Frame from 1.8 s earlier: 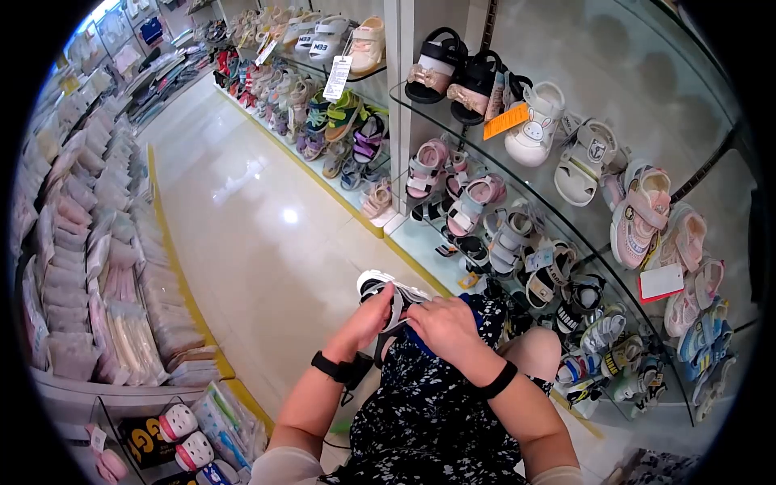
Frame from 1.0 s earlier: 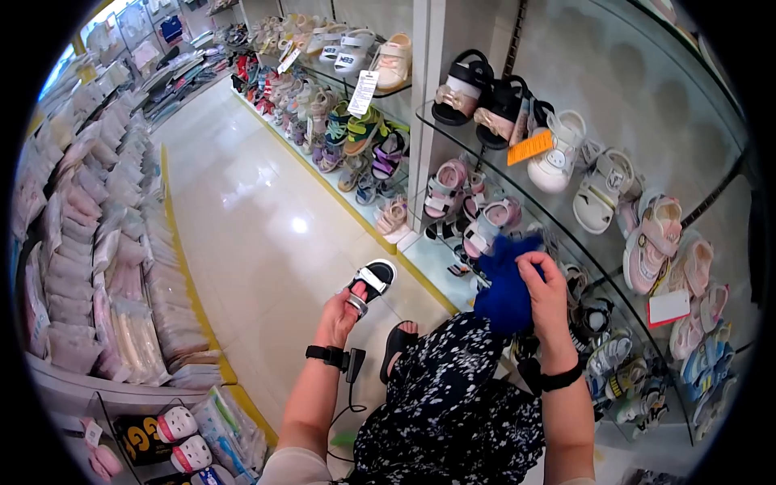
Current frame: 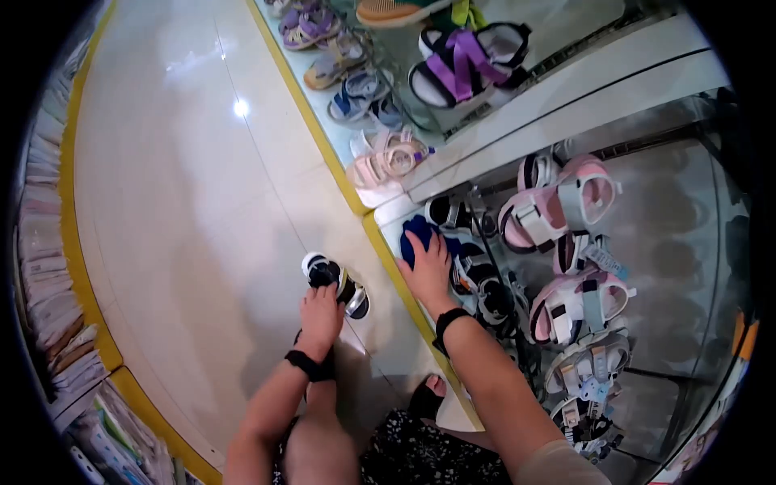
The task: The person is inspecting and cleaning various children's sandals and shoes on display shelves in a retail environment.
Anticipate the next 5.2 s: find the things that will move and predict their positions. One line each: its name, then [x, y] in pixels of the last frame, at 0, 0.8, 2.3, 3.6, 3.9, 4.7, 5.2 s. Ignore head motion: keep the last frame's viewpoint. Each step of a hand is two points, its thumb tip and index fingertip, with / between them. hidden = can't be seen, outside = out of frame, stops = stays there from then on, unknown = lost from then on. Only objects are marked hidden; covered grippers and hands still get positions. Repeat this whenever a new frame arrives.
blue cleaning cloth: [422, 240] [417, 245] [354, 345] [374, 395] [401, 381] [412, 379] [494, 345]
black sandal with white straps: [337, 285] [323, 287] [314, 271] stops
black sandal with white straps and white tag: [455, 213] [457, 217] [290, 297] [279, 278] stops
black and white sandal with orange tag: hidden hidden [473, 271] [371, 362] [387, 343] [385, 353] [368, 343]
left hand: [339, 302]/[335, 286] [324, 304]/[320, 298] [266, 282]/[260, 265] [369, 336]/[359, 320] [376, 343]/[363, 324] [360, 349]/[358, 332] [353, 347]/[358, 334]
right hand: [403, 260]/[413, 233] [428, 225]/[442, 214] [365, 359]/[362, 335] [400, 406]/[388, 384] [407, 395]/[399, 373] [435, 382]/[435, 362] [513, 339]/[526, 330]

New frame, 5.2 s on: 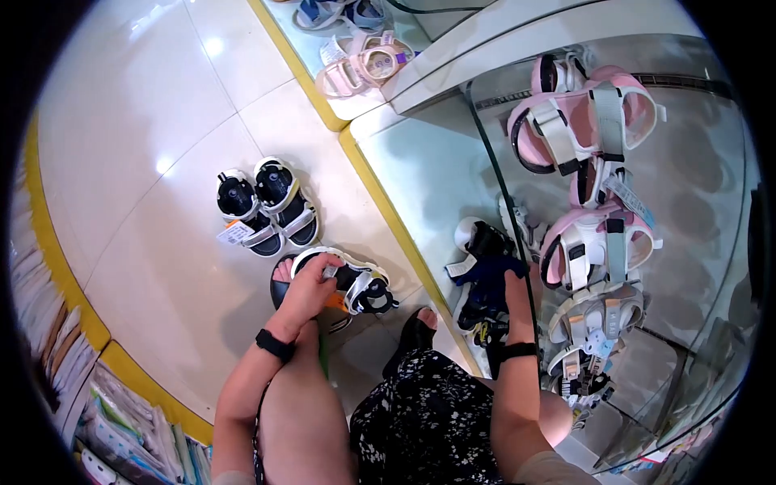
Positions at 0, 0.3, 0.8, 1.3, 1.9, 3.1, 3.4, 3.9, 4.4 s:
blue cleaning cloth: [491, 279] [490, 276] [490, 273] [380, 295] [407, 279] [382, 200] [441, 137] [344, 110] [373, 145]
black and white sandal with orange tag: [346, 281] [336, 285] [338, 280] [338, 288] [350, 321] stops
black sandal with white straps: hidden hidden hidden [374, 244] [341, 252] [308, 253] [307, 252] [299, 255] [295, 252]
left hand: [332, 283]/[337, 268] [331, 284]/[339, 276] [317, 272]/[318, 264] [332, 254]/[339, 270] [296, 258]/[309, 263] [262, 270]/[271, 258] [262, 268]/[270, 259] [260, 274]/[265, 266] [254, 275]/[259, 264]
right hand: [512, 273]/[526, 264] [515, 267]/[532, 258] [512, 265]/[527, 250] [391, 314]/[387, 289] [430, 285]/[430, 260] [397, 225]/[396, 202] [430, 163]/[438, 145] [366, 119]/[376, 95] [384, 139]/[397, 117]

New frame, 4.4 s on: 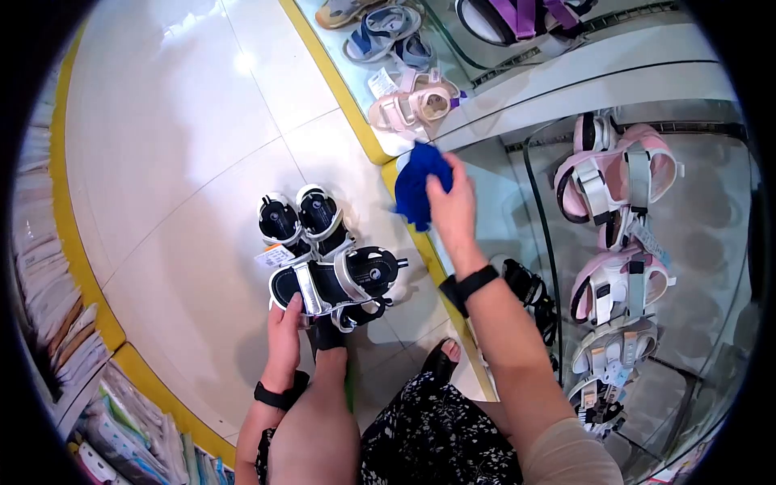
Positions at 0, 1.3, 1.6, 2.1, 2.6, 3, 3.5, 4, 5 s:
blue cleaning cloth: [421, 184] [468, 303] [492, 285] [453, 308] [391, 314] [374, 314] [367, 309] [373, 317] [368, 319]
black sandal with white straps: [336, 280] [411, 325] [409, 350] [412, 326] stops
black sandal with white toe cap: [524, 281] [524, 281] [524, 281] [524, 281] [512, 307] [501, 263] [463, 176] stops
black sandal with large white tag: hidden hidden hidden hidden [494, 356] [497, 355] [501, 353] [504, 352] [449, 261]
left hand: [296, 300]/[300, 290] [404, 321]/[399, 313] [413, 342]/[404, 334] [424, 313]/[418, 296] [388, 289]/[393, 290] [376, 297]/[371, 310] [366, 296]/[364, 303] [374, 303]/[372, 308] [369, 304]/[369, 309]
right hand: [432, 179]/[444, 158] [461, 331]/[459, 310] [491, 307]/[503, 283] [453, 332]/[460, 307] [522, 307]/[531, 306] [513, 268]/[511, 266] [492, 235]/[503, 213] [502, 368]/[514, 354] [451, 295]/[463, 283]

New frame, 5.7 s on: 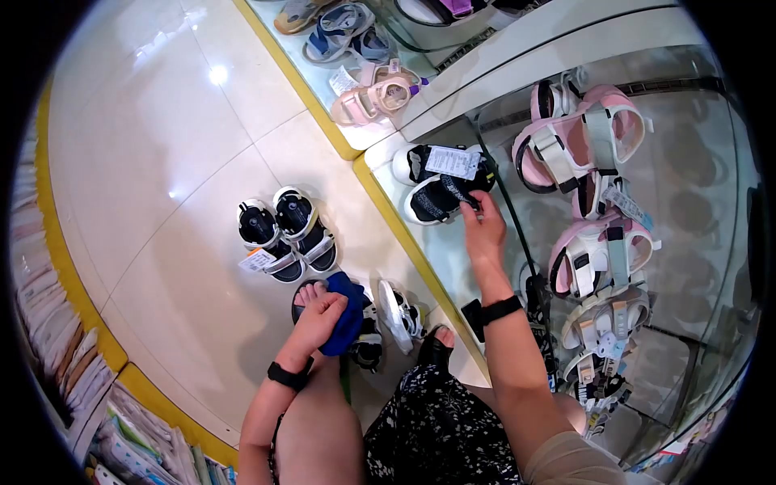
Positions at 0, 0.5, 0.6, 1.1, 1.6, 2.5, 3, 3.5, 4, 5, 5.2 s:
blue cleaning cloth: [346, 313] [345, 312] [344, 311] [347, 313] [350, 314] [334, 336] [330, 343] [317, 356] [333, 360] [332, 365] [326, 338]
black camouflage sandal with white sole: [523, 324] [523, 324] [523, 324] [523, 324] [510, 335] [377, 279] [329, 273] [264, 298] [282, 309] [293, 300] [268, 284]
black sandal with white patterned sole: hidden hidden hidden hidden hidden [420, 313] [451, 293] [404, 288] [402, 305] [393, 313] [367, 275]
left hand: [345, 301]/[346, 306] [344, 301]/[346, 306] [344, 300]/[346, 305] [346, 300]/[347, 303] [350, 302]/[351, 308] [338, 292]/[336, 281] [331, 307]/[334, 299] [321, 312]/[326, 300] [327, 315]/[345, 301] [346, 325]/[356, 315] [325, 301]/[330, 298]
right hand: [465, 206]/[470, 194] [470, 203]/[476, 193] [472, 203]/[478, 191] [485, 273]/[497, 250] [525, 312]/[535, 311] [413, 295]/[414, 289] [461, 287]/[467, 265] [457, 275]/[441, 257] [447, 274]/[433, 265] [380, 267]/[357, 257] [398, 251]/[389, 254]

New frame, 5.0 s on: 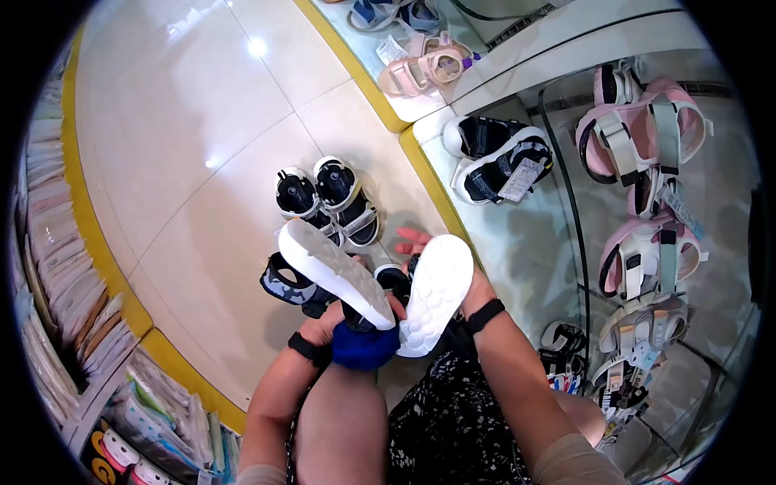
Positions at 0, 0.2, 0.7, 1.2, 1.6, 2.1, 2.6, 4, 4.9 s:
blue cleaning cloth: [364, 344] [360, 316] [371, 291] [453, 256] [384, 238] [389, 221] [384, 221] [371, 260] [386, 276]
black camouflage sandal with white sole: [330, 274] [305, 256] [267, 253] [255, 244] [271, 250] [247, 264] [243, 262] [240, 268] [228, 288]
black sandal with white patterned sole: [433, 295] [409, 252] [345, 211] [368, 297] [373, 322] [346, 324] [344, 315] [335, 329] [345, 283]
left hand: [382, 304]/[393, 294] [363, 277]/[369, 273] [314, 259]/[331, 250] [293, 253]/[321, 277] [302, 265]/[334, 282] [280, 274]/[306, 301] [282, 278]/[304, 294] [277, 274]/[304, 295] [277, 273]/[305, 286]
right hand: [424, 246]/[401, 233] [442, 230]/[433, 232] [416, 288]/[410, 283] [477, 264]/[473, 231] [426, 277]/[414, 269] [371, 270]/[375, 254] [389, 245]/[388, 237] [371, 302]/[360, 288] [375, 268]/[371, 270]

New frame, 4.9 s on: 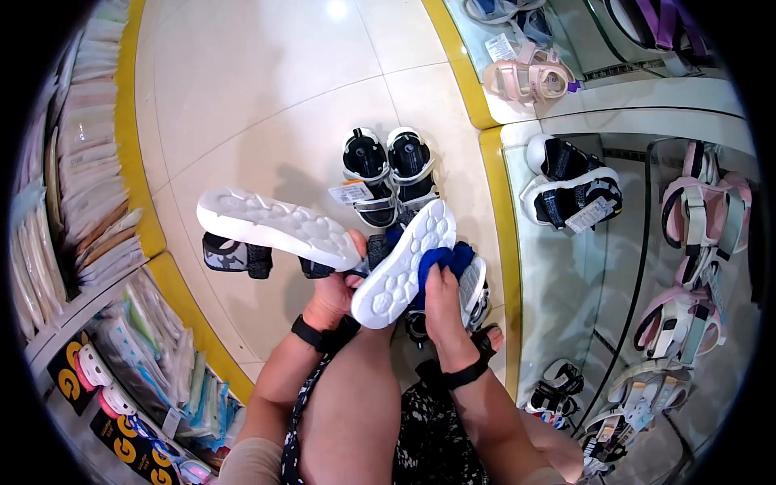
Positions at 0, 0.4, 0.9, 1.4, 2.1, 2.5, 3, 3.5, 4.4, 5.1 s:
blue cleaning cloth: [439, 267] [435, 273] [424, 281] [448, 308] [420, 254] [499, 323] [491, 259] [544, 298] [531, 310] [524, 320]
black camouflage sandal with white sole: [276, 233] [261, 235] [260, 246] [277, 225] [312, 240] [334, 232] [337, 242] [315, 247] [323, 242] [319, 236]
black sandal with white patterned sole: [403, 263] [384, 251] [397, 248] [392, 282] [408, 285] [417, 287] [417, 294] [408, 291] [415, 295] [412, 287]
left hand: [333, 232]/[358, 254] [307, 228]/[332, 238] [326, 234]/[346, 241] [334, 235]/[348, 262] [373, 263]/[379, 255] [389, 261]/[391, 268] [393, 265]/[391, 277] [379, 271]/[374, 278] [381, 262]/[383, 273] [380, 258]/[380, 267]
right hand: [432, 256]/[422, 256] [453, 268]/[436, 266] [365, 302]/[390, 262] [466, 311]/[457, 280] [372, 291]/[371, 248] [580, 324]/[577, 311] [544, 245]/[557, 231] [586, 268]/[593, 259] [537, 319]/[546, 320] [568, 321]/[569, 317]

